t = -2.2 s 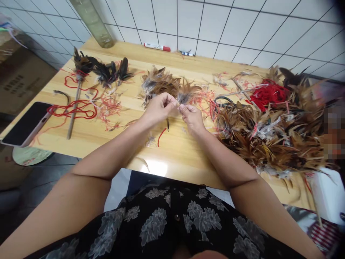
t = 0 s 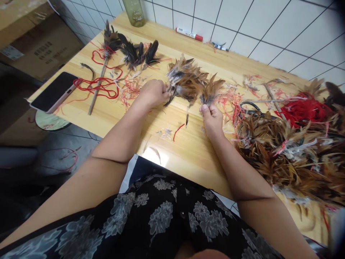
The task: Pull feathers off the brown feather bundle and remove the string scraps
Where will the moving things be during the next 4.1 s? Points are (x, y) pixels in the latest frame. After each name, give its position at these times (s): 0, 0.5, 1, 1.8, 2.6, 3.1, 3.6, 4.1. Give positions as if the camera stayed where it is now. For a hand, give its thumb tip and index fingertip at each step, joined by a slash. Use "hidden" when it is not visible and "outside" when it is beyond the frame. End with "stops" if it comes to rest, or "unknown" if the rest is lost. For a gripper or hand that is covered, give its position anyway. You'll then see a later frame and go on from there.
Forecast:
small brown feather bundle: (210, 92) (210, 92) (210, 92) (211, 91) (205, 95) (201, 96) (197, 89) (193, 83)
single brown feather: (168, 89) (155, 79) (161, 86) (192, 89) hidden hidden hidden hidden
left hand: (165, 95)/(165, 96) (153, 83)/(150, 84) (153, 89)/(153, 87) (197, 93)/(183, 98) (199, 108)/(194, 105) (201, 110)/(190, 109) (200, 101)/(188, 104) (198, 95)/(189, 99)
right hand: (199, 101)/(200, 112) (199, 101)/(200, 112) (199, 101)/(200, 112) (199, 97)/(198, 110) (189, 104)/(197, 116) (184, 108)/(190, 117) stops

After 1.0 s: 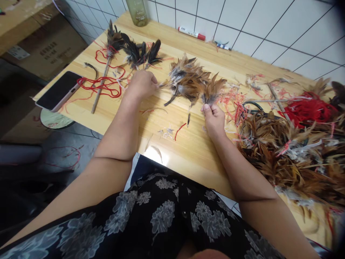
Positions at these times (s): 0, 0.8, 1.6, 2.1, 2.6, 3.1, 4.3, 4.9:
small brown feather bundle: (212, 91) (214, 91) (207, 94) (203, 95) (199, 88) (196, 83) (177, 66) (196, 88)
single brown feather: (163, 85) (194, 88) hidden hidden hidden hidden hidden hidden
left hand: (155, 88)/(156, 86) (199, 93)/(185, 97) (202, 108)/(196, 105) (203, 109)/(192, 108) (202, 100)/(190, 103) (201, 94)/(191, 99) (188, 73)/(179, 79) (201, 101)/(190, 105)
right hand: (201, 100)/(202, 112) (202, 96)/(200, 110) (191, 104)/(199, 115) (186, 107)/(192, 116) (187, 106)/(190, 113) (185, 106)/(191, 114) (196, 100)/(199, 113) (196, 101)/(197, 109)

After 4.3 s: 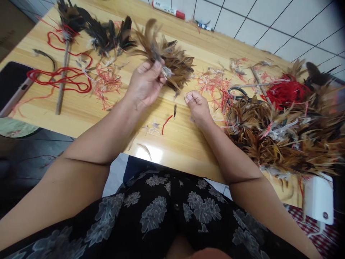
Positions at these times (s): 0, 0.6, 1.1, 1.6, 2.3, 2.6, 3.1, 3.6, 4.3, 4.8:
small brown feather bundle: (154, 49) (179, 75) (180, 73) (178, 75) (174, 73) (176, 75) (177, 75) (181, 78) (183, 79) (181, 76)
left hand: (168, 58)/(158, 65) (187, 89)/(175, 95) (188, 84)/(175, 91) (187, 80)/(178, 91) (185, 79)/(175, 88) (190, 82)/(177, 92) (186, 87)/(178, 93) unknown
right hand: (181, 89)/(185, 103) (181, 90)/(184, 99) (175, 95)/(179, 99) (174, 97)/(180, 87) (174, 95)/(179, 97) (173, 93)/(180, 101) (178, 90)/(182, 101) (179, 94)/(182, 99) (174, 100)/(182, 106) (173, 95)/(178, 105)

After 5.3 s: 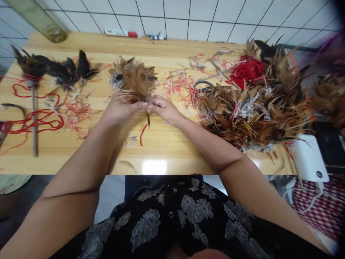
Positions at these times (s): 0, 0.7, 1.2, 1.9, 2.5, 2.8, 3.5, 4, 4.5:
small brown feather bundle: (140, 86) (205, 34) (197, 50) (193, 52) (160, 69) (162, 70) (161, 73) (147, 84) (160, 76)
thin red string scrap: hidden (168, 86) (166, 79) (164, 67) (158, 91) (160, 95) (160, 98) (158, 100) (162, 97)
right hand: (137, 106)/(148, 112) (189, 54)/(194, 65) (185, 54)/(188, 74) (183, 59)/(185, 76) (153, 84)/(168, 93) (152, 85)/(168, 92) (157, 87)/(170, 94) (148, 94)/(163, 102) (159, 83)/(166, 95)

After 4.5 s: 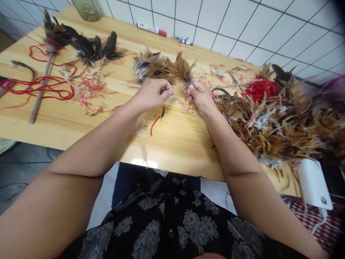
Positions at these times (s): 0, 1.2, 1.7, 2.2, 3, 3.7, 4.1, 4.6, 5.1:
small brown feather bundle: (184, 73) (159, 81) (178, 93) (173, 72) (178, 76) (179, 74) (180, 72) (178, 75) (175, 80)
thin red string scrap: (181, 94) (171, 92) (180, 91) (175, 89) (176, 91) (172, 98) (176, 95) (179, 99) (177, 97)
right hand: (181, 81)/(184, 93) (164, 89)/(174, 99) (175, 92)/(182, 99) (170, 85)/(181, 94) (170, 97)/(176, 93) (170, 92)/(176, 95) (172, 94)/(178, 95) (171, 94)/(176, 95) (171, 96)/(176, 98)

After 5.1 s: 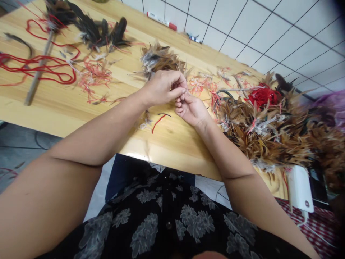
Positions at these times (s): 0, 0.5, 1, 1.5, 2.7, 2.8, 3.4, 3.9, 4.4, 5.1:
small brown feather bundle: (184, 78) (186, 78) (188, 76) (189, 75) (189, 77) (189, 78) (181, 90) (182, 93) (181, 96) (183, 90)
left hand: (181, 92)/(181, 89) (181, 87)/(179, 82) (185, 86)/(182, 82) (186, 89)/(184, 87) (185, 88)/(183, 87) (184, 89)/(184, 87) (182, 91)/(181, 88) (181, 90)/(179, 85) (184, 95)/(180, 90) (181, 85)/(172, 85)
right hand: (177, 93)/(183, 96) (177, 88)/(183, 96) (180, 91)/(184, 95) (181, 87)/(186, 95) (181, 89)/(183, 97) (180, 90)/(183, 97) (175, 88)/(177, 98) (180, 84)/(187, 86) (180, 92)/(182, 94) (184, 96)/(185, 101)

